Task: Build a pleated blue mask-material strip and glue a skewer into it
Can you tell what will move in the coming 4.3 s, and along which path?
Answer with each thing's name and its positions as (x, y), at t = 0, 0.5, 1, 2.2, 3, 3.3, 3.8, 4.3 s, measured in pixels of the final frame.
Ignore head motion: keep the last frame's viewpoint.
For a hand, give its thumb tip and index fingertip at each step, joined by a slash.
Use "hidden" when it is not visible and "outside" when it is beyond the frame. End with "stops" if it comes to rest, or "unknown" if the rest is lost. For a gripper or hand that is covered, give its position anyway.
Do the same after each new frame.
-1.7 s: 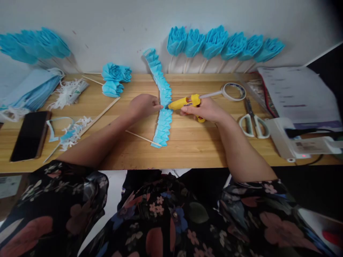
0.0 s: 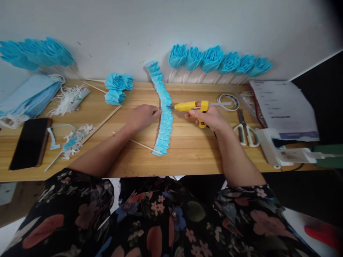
yellow hot glue gun: (193, 106) (187, 111) (188, 111) (185, 107) (187, 98) (188, 100) (184, 103) (188, 101)
left hand: (161, 110)/(155, 119) (163, 111)/(156, 118) (163, 111)/(156, 118) (160, 109)/(155, 113) (159, 100)/(152, 107) (160, 101)/(154, 108) stops
right hand: (186, 111)/(184, 109) (180, 117)/(178, 114) (182, 117)/(183, 118) (178, 111)/(179, 115) (180, 99)/(180, 101) (181, 102)/(180, 103) (177, 106)/(179, 111) (179, 105)/(181, 108)

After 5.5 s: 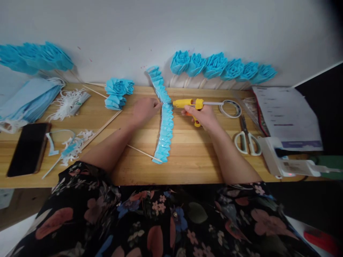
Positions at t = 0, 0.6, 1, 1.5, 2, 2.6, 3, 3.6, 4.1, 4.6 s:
yellow hot glue gun: (190, 104) (184, 105) (189, 103) (189, 104) (193, 103) (192, 104) (190, 106) (184, 108) (192, 104) (193, 104)
right hand: (183, 106)/(182, 108) (176, 108)/(178, 112) (182, 106)/(180, 107) (182, 107)/(181, 109) (186, 105)/(185, 106) (185, 106)/(184, 107) (183, 108)/(182, 108) (176, 111)/(177, 114) (184, 106)/(184, 108) (185, 104)/(186, 107)

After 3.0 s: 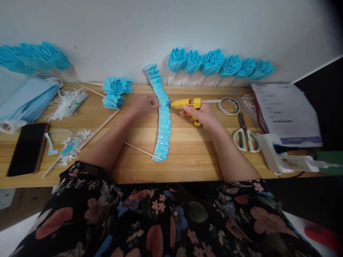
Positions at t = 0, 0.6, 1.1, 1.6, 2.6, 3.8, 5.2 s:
yellow hot glue gun: (188, 104) (181, 105) (190, 102) (191, 101) (190, 96) (183, 95) (181, 91)
left hand: (158, 105)/(154, 108) (157, 106)/(154, 108) (156, 106)/(153, 109) (156, 102)/(153, 108) (156, 97)/(154, 104) (153, 100)/(160, 99) (151, 98)/(158, 96)
right hand: (181, 106)/(180, 106) (173, 109)/(175, 112) (181, 104)/(182, 106) (183, 102)/(183, 105) (184, 92)/(184, 98) (175, 98)/(176, 100) (174, 93)/(175, 95)

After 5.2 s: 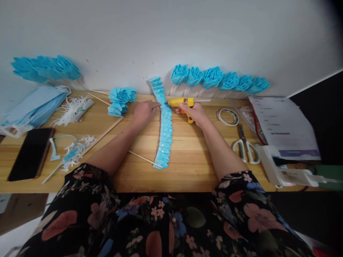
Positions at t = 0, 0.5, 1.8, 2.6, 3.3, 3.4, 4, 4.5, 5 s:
yellow hot glue gun: (183, 102) (180, 103) (178, 100) (181, 98) (172, 98) (172, 98) (189, 98) (191, 123) (185, 140)
left hand: (153, 107)/(160, 105) (155, 108)/(160, 107) (154, 106)/(159, 104) (151, 103)/(155, 99) (154, 104)/(156, 104) (154, 105)/(156, 104) (154, 104)/(157, 102) (154, 104)/(156, 101) (156, 105)/(157, 105)
right hand: (176, 103)/(177, 105) (173, 106)/(175, 109) (171, 101)/(173, 105) (175, 99)/(175, 101) (166, 101)/(168, 105) (166, 101)/(168, 105) (183, 97)/(182, 100) (186, 128)/(186, 126) (186, 149)/(179, 144)

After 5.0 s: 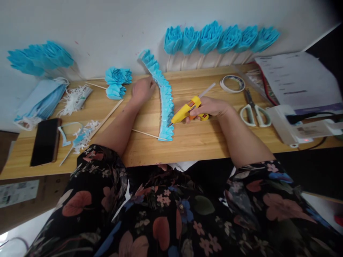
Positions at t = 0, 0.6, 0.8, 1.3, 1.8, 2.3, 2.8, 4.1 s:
right hand: (189, 116)/(182, 117) (186, 118)/(182, 117) (185, 119)/(182, 118) (185, 118)/(181, 117) (182, 118)/(181, 116) (183, 118)/(181, 117) stops

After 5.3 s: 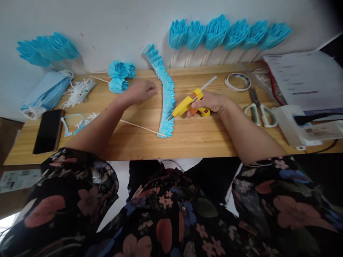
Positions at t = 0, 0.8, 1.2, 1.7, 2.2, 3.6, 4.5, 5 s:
yellow hot glue gun: (189, 101) (190, 107) (189, 108) (187, 110) (192, 108) hidden (189, 107) (188, 107)
right hand: (191, 109)/(184, 111) (190, 116)/(183, 115) (188, 119)/(178, 115) (185, 119)/(181, 119) (189, 118)/(180, 113) unknown

